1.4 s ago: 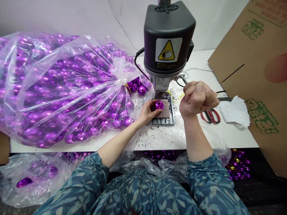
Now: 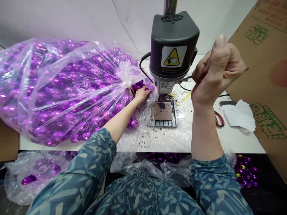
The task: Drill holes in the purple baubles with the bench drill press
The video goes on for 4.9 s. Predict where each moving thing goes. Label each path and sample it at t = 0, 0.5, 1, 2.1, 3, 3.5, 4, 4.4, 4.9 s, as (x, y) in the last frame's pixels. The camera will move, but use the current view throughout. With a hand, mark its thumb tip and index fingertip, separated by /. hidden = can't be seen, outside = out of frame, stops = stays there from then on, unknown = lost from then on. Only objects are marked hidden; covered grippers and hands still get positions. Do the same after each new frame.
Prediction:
shiny purple bauble: (147, 91) (152, 104) (160, 106) (162, 109) (161, 122) hidden hidden hidden hidden
shiny purple bauble: hidden hidden hidden (150, 88) (150, 88) (150, 88) (151, 97) (151, 104) (154, 105)
left hand: (149, 92)/(148, 90) (150, 101)/(149, 99) (162, 110)/(157, 103) (164, 114)/(161, 104) (165, 130)/(164, 122) (148, 113)/(155, 114) unknown
right hand: (226, 36)/(208, 69) (236, 43)/(209, 72) (239, 47)/(208, 76) (206, 83)/(201, 101) (219, 33)/(210, 68) (223, 34)/(207, 69) (225, 36)/(207, 72) (230, 40)/(208, 72) (232, 46)/(207, 75)

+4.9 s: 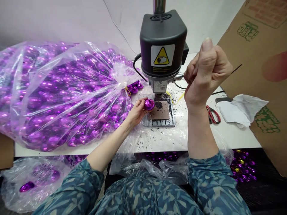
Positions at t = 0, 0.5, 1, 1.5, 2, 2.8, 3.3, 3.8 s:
shiny purple bauble: (149, 105) (157, 105) (158, 108) (158, 107) (157, 108) (163, 158) hidden hidden
shiny purple bauble: hidden hidden hidden hidden hidden (135, 85) (138, 85) (143, 97)
drill press feed lever: (182, 76) (182, 76) (181, 77) (179, 80) (180, 83) (181, 74) stops
left hand: (146, 99)/(148, 99) (158, 108)/(155, 100) (161, 113)/(158, 104) (161, 113)/(157, 103) (161, 113)/(158, 104) (165, 166)/(171, 156) (141, 94)/(144, 93) (146, 97)/(145, 90)
right hand: (218, 42)/(198, 72) (218, 42)/(198, 71) (214, 50)/(198, 80) (200, 76)/(195, 97) (193, 88)/(194, 102) (215, 34)/(202, 65) (214, 32)/(198, 69) (217, 38)/(199, 70)

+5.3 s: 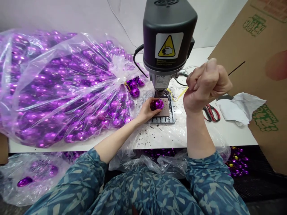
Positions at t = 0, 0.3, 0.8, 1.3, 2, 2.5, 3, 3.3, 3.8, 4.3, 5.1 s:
shiny purple bauble: (159, 105) (159, 105) (158, 104) (163, 151) hidden hidden hidden hidden hidden hidden hidden
shiny purple bauble: (135, 93) (135, 93) (135, 93) (135, 93) (144, 94) (155, 100) (159, 104) (159, 104) (159, 105) (158, 105) (166, 154)
drill press feed lever: (184, 75) (183, 76) (183, 75) (186, 68) (187, 68) (187, 70) (186, 71) (183, 74) (182, 76) (182, 77) (185, 69)
left hand: (161, 110)/(158, 100) (161, 110)/(158, 100) (161, 110)/(158, 100) (167, 158)/(171, 148) (146, 92)/(144, 89) (157, 104)/(153, 96) (162, 110)/(158, 100) (161, 110)/(157, 100) (161, 110)/(157, 100) (161, 110)/(157, 100) (166, 164)/(170, 154)
right hand: (214, 61)/(201, 90) (204, 76)/(200, 96) (210, 55)/(199, 87) (217, 9)/(211, 49) (229, 5)/(208, 51) (227, 11)/(208, 52) (226, 18)/(206, 59) (229, 46)/(204, 78) (214, 68)/(201, 93) (198, 83)/(197, 98) (221, 14)/(208, 57)

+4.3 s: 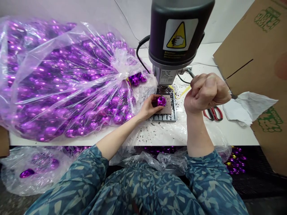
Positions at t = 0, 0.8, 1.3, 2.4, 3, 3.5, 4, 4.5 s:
shiny purple bauble: (161, 102) (167, 152) hidden hidden hidden hidden hidden hidden
shiny purple bauble: hidden (142, 77) (143, 78) (158, 99) (164, 100) (164, 102) stops
drill press feed lever: (190, 73) (194, 63) (196, 62) (198, 66) (200, 66) (196, 67) (192, 71) (191, 74)
left hand: (164, 107)/(160, 97) (167, 161)/(171, 152) (140, 86)/(143, 84) (157, 97)/(156, 92) (162, 103)/(159, 94) (164, 108)/(160, 97) stops
right hand: (209, 79)/(203, 96) outside/(222, 49) (269, 1)/(222, 55) unknown

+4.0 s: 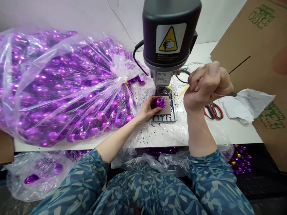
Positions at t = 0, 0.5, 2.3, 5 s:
large clear bag of purple baubles: (67, 88) (67, 88) (67, 88) (44, 97)
drill press feed lever: (186, 72) (186, 74) (190, 65) (186, 63)
right hand: (215, 63)/(205, 89) (202, 79)/(198, 96) (250, 11)/(210, 59) (227, 22)/(208, 65)

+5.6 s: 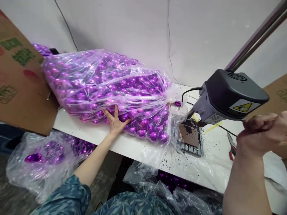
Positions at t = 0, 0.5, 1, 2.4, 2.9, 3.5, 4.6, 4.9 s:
shiny purple bauble: hidden hidden hidden (167, 125) (178, 127) (182, 131) (187, 134) (187, 135)
large clear bag of purple baubles: (110, 96) (106, 87) (108, 90) stops
drill press feed lever: (240, 121) (240, 122) (240, 123) (238, 125) (243, 128) (246, 127) (245, 127) (238, 126)
left hand: (130, 119)/(116, 106) (133, 103)/(127, 95) (141, 125)/(141, 117) (166, 130)/(167, 124) (180, 128)/(179, 122) (184, 129)/(181, 125) (189, 140)/(187, 129) (189, 140)/(188, 129)
right hand: (283, 115)/(268, 132) (280, 114)/(267, 132) (282, 114)/(267, 134) (281, 120)/(256, 133) (282, 118)/(250, 131) (285, 122)/(252, 131) outside/(259, 138) (276, 130)/(258, 145)

